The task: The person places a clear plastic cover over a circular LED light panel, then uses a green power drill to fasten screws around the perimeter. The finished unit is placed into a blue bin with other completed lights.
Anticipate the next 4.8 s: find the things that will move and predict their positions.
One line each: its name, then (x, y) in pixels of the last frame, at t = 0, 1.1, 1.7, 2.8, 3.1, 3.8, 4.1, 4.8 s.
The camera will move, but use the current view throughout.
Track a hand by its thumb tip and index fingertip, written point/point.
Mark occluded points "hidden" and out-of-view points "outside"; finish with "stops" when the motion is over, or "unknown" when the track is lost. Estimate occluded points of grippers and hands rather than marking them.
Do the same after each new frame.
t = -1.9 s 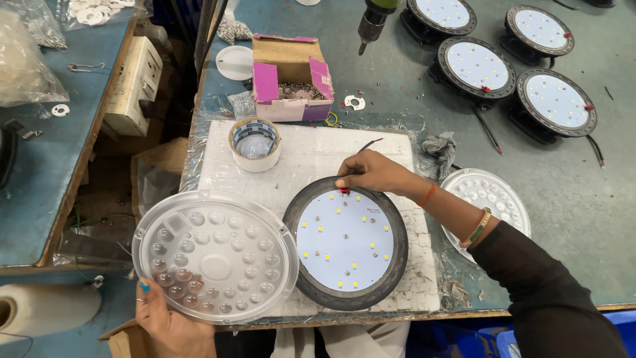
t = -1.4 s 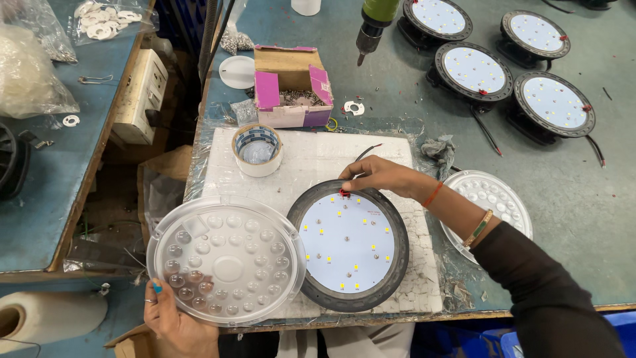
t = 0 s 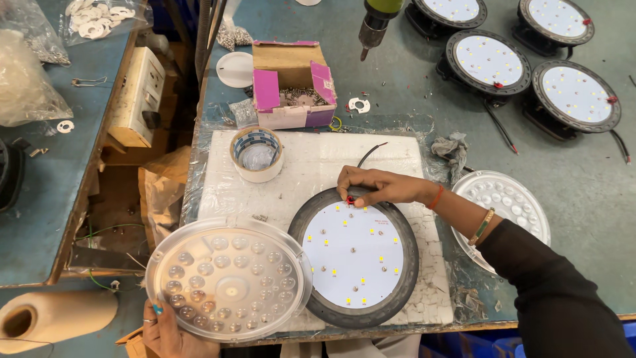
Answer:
clear plastic lens cover: (230, 280) (229, 278) (224, 279) (231, 273) (230, 273) (229, 276) (235, 269) (241, 268)
left hand: (157, 301)/(164, 281) (157, 301)/(161, 280) (156, 304)/(163, 286) (165, 297)/(165, 277) (165, 297)/(163, 279) (166, 298)/(163, 280) (165, 288)/(172, 268) (167, 286)/(175, 267)

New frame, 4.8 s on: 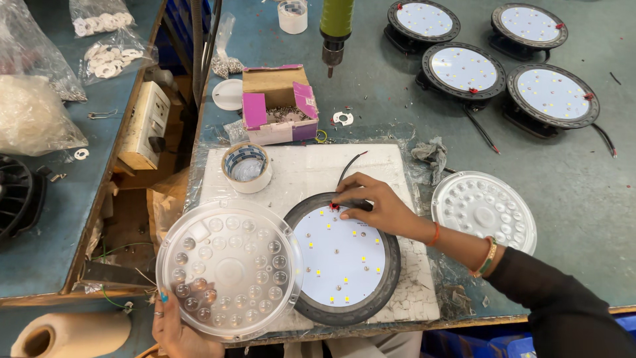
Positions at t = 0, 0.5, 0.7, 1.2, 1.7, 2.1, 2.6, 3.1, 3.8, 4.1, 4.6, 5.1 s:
clear plastic lens cover: (230, 271) (212, 283) (186, 290) (312, 193) (443, 174) stops
round black LED light panel: (339, 258) (339, 258) (337, 259) (346, 257) (339, 255) (349, 236) (343, 230) (342, 228) (341, 230) (333, 231) (346, 242) (348, 246)
left hand: (166, 293)/(175, 276) (163, 298)/(168, 283) (156, 303)/(163, 287) (281, 234)/(269, 214) (331, 225)/(318, 206) (331, 220)/(317, 207) (341, 224)/(316, 208) (339, 220)/(323, 194) (330, 225)/(316, 205) (299, 210)/(293, 197) (317, 199)/(312, 189) (314, 215)/(334, 195)
right hand: (342, 220)/(333, 203) (350, 185)/(346, 186) (343, 185)/(338, 200) (382, 178)/(363, 169) (479, 164)/(488, 165) (371, 168)/(350, 192) (291, 152)/(326, 158) (310, 130)/(334, 145) (312, 138)/(332, 153) (368, 191)/(360, 185) (376, 201)/(380, 192) (368, 213)/(360, 187)

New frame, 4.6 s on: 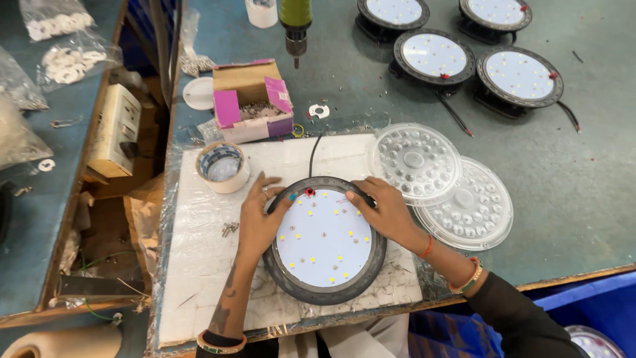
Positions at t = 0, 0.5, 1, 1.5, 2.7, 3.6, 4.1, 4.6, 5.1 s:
clear plastic lens cover: (415, 164) (415, 164) (415, 164) (415, 164) (404, 149) (325, 237) (325, 240) (326, 243) (325, 234)
left hand: (292, 197)/(286, 187) (289, 213)/(308, 192) (284, 214)/(312, 196) (283, 214)/(311, 189) (311, 251)/(303, 213) (276, 257)/(260, 233) (276, 254)/(261, 230) (274, 255)/(261, 232) (268, 245)/(259, 224)
right hand: (350, 196)/(354, 187) (341, 208)/(332, 182) (328, 220)/(318, 190) (335, 213)/(323, 186) (448, 150)/(458, 129) (354, 216)/(359, 186) (355, 223)/(361, 190) (352, 225)/(359, 194) (353, 216)/(355, 187)

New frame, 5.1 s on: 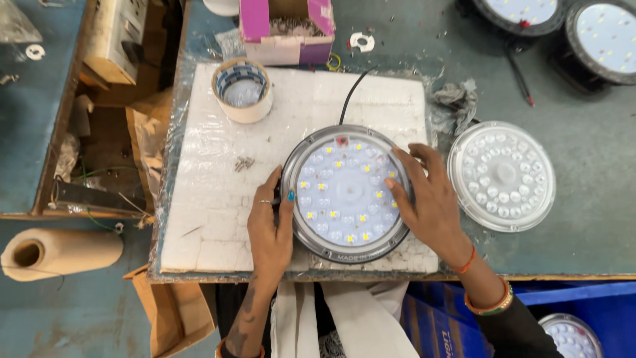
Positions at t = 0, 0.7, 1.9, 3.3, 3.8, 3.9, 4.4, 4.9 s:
clear plastic lens cover: (348, 192) (347, 192) (345, 192) (342, 186) (344, 187) (344, 189) (351, 197) (360, 203)
round black LED light panel: (348, 194) (348, 194) (346, 192) (339, 178) stops
left hand: (287, 196)/(278, 171) (297, 186)/(280, 151) (290, 178)/(285, 154) (364, 246)/(367, 245) (360, 257)/(363, 239) (349, 255)/(348, 222) (337, 234)/(339, 214) (333, 223)/(339, 212)
right hand: (388, 182)/(398, 148) (342, 202)/(358, 158) (403, 213)/(416, 173) (400, 231)/(393, 219) (393, 239)/(392, 223) (390, 244)/(392, 223) (384, 241)/(391, 230) (391, 248)/(397, 238)

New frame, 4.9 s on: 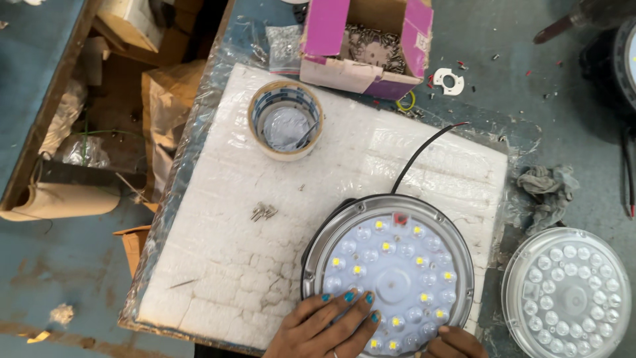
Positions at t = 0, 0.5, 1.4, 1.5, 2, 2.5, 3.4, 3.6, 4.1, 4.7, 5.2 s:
clear plastic lens cover: (390, 282) (390, 265) (380, 277) stops
left hand: (360, 332)/(371, 319) outside/(376, 311) (257, 211)/(261, 211) (252, 219)/(253, 216) outside/(380, 346) outside/(389, 354) outside/(414, 350) outside/(420, 354) outside outside/(422, 357) outside/(419, 351)
right hand: (412, 343)/(423, 338) (397, 357)/(425, 338) (547, 163)/(586, 136) (564, 197)/(591, 166) unknown

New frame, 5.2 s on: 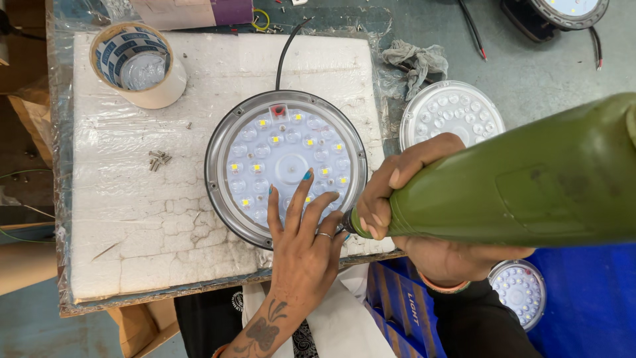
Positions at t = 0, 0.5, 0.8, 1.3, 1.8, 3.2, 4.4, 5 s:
green power drill: (512, 184) (501, 199) (497, 190) (514, 207) (516, 188) (484, 162) (504, 108) (483, 103)
left hand: (343, 236)/(340, 217) (327, 231)/(333, 196) (327, 227)/(333, 195) (327, 228)/(333, 197) (335, 233)/(339, 202) (194, 218)/(202, 203) (185, 223)/(189, 187) (179, 241)/(178, 224)
right hand: (540, 254)/(405, 180) (546, 265)/(412, 183) (557, 250)/(413, 180) (550, 263)/(422, 191) (579, 253)/(430, 180) (635, 264)/(393, 190) (564, 219)/(382, 156) (549, 211)/(384, 148)

